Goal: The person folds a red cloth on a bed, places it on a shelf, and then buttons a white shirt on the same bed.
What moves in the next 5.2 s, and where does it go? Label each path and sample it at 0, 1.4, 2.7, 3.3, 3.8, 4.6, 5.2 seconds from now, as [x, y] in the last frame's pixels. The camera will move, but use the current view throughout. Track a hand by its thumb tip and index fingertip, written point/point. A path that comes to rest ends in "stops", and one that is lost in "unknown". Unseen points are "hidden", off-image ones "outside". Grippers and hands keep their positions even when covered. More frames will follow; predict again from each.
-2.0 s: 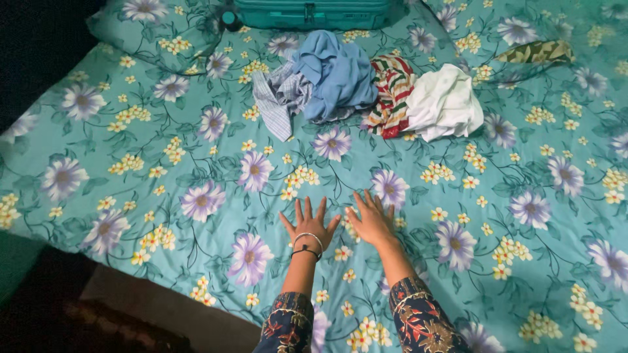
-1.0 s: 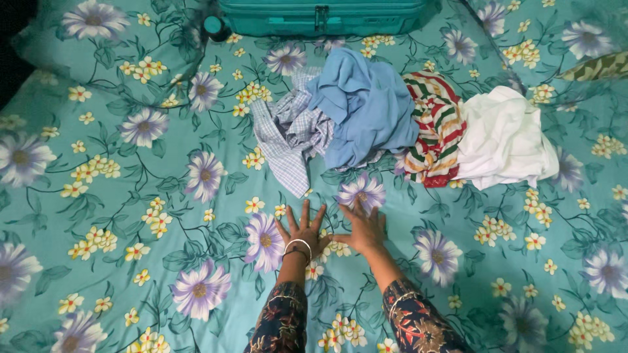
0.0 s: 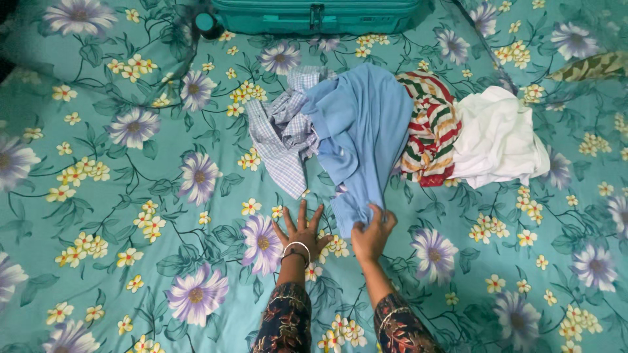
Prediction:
light blue garment: [361, 137] [365, 169] [392, 249] [381, 239] [380, 208] [340, 177] [340, 177]
left hand: [333, 241]/[321, 207] [330, 223]/[314, 195] [400, 285]/[389, 285] [368, 275]/[340, 237] [373, 257]/[363, 209] [362, 246]/[355, 221] [364, 247]/[363, 234]
right hand: [363, 224]/[371, 204] [394, 250]/[386, 230] [430, 281]/[419, 271] [398, 282]/[406, 256] [382, 243]/[387, 227] [474, 161]/[476, 150] [455, 167]/[459, 154]

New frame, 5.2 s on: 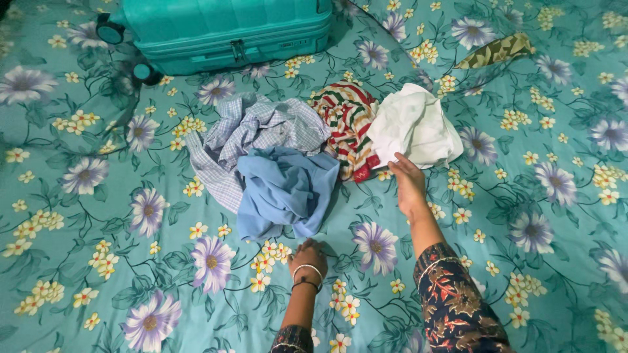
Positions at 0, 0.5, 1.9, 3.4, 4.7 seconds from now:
white button-up shirt: [414, 127] [379, 197] [404, 301] [426, 351] [436, 321]
left hand: [322, 257]/[321, 246] [342, 237]/[317, 216] outside [432, 314]/[415, 307] [449, 254]/[442, 240]
right hand: [390, 167]/[396, 155] [374, 260]/[366, 257] [478, 346]/[485, 344] [530, 333]/[534, 317] [555, 289]/[548, 281]

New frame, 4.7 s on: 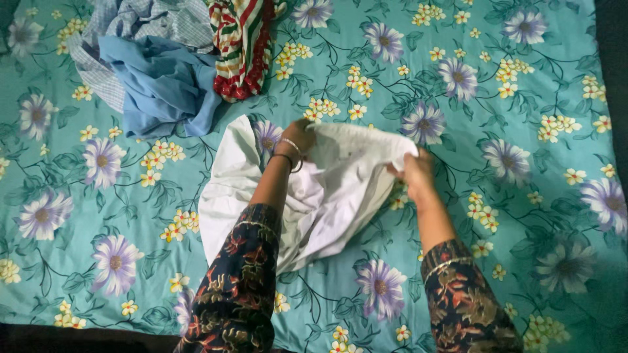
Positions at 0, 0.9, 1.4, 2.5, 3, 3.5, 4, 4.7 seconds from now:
white button-up shirt: [306, 191] [302, 146] [307, 155] [311, 159] [324, 158] [323, 157] [322, 158] [322, 167]
left hand: [314, 130]/[314, 120] [330, 185]/[303, 165] [296, 188]/[312, 192] [280, 195]/[289, 190] [320, 211]/[328, 210] [316, 216]/[311, 215] [307, 218]/[295, 204] [273, 217]/[268, 213]
right hand: [405, 155]/[403, 149] [339, 201]/[350, 193] [344, 173]/[342, 164] [357, 207]/[356, 206] [389, 192]/[384, 192] [380, 230]/[384, 234] [373, 259]/[373, 239] [314, 255]/[323, 242]

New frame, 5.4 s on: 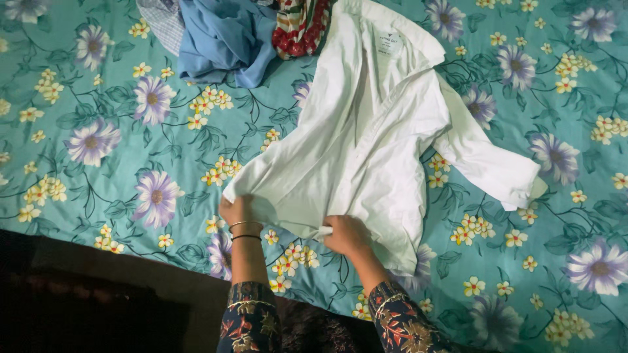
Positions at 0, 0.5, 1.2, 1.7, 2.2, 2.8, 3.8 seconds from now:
white button-up shirt: [358, 142] [357, 142] [368, 142] [358, 143] [355, 145] [356, 138] [363, 130]
left hand: [249, 194]/[243, 181] [291, 211]/[295, 196] [316, 205]/[302, 195] [266, 192]/[259, 184] [239, 103]/[229, 96] [284, 159]/[272, 149] [306, 161]/[302, 117]
right hand: [328, 237]/[326, 229] [337, 176]/[322, 189] [359, 194]/[361, 190] [328, 221]/[331, 212] [320, 176]/[323, 164] [340, 182]/[343, 173] [353, 111]/[350, 95]

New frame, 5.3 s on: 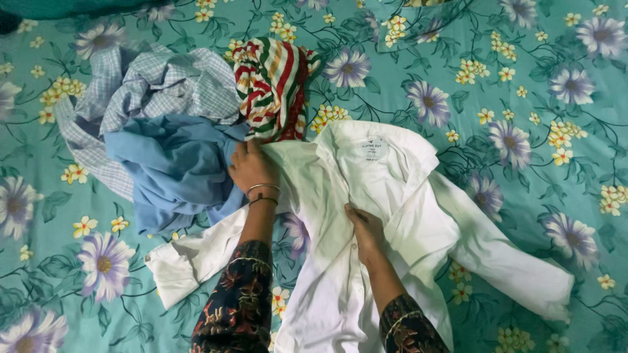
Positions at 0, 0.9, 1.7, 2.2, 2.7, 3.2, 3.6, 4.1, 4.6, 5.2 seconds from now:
white button-up shirt: [365, 245] [368, 225] [365, 225] [362, 238] [363, 253] [363, 271] [366, 279] [363, 288] [362, 303] [370, 309]
left hand: [260, 149]/[257, 141] [311, 143]/[310, 130] [304, 197]/[302, 185] [302, 212]/[294, 218] [303, 240]/[294, 246] [313, 313]/[298, 313] [301, 344]/[288, 339] outside outside outside
right hand: [346, 208]/[347, 208] [365, 185]/[363, 194] [379, 182]/[367, 185] [370, 227]/[373, 237] [378, 273]/[379, 286] [390, 325]/[384, 315] outside/[376, 352] outside outside outside

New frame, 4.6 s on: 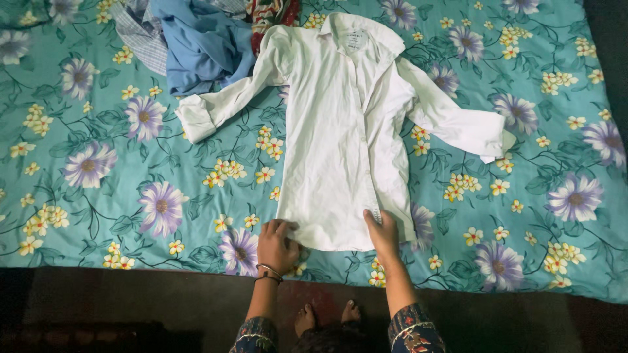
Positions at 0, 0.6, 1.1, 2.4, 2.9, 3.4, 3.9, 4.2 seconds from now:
white button-up shirt: [343, 135] [349, 135] [356, 131] [371, 130] [366, 133] stops
left hand: [291, 241]/[295, 227] [336, 228]/[338, 218] [355, 220]/[360, 212] [327, 211]/[321, 204] [374, 212]/[369, 211] [358, 213]/[357, 210] [375, 222]/[370, 218] [376, 220]/[369, 214]
right hand: [366, 213]/[367, 219] [356, 227]/[356, 220] [396, 217]/[405, 217] [458, 211]/[458, 214] [390, 206]/[387, 203] [374, 211]/[379, 210] [390, 213]/[391, 215] [387, 214]/[386, 213]

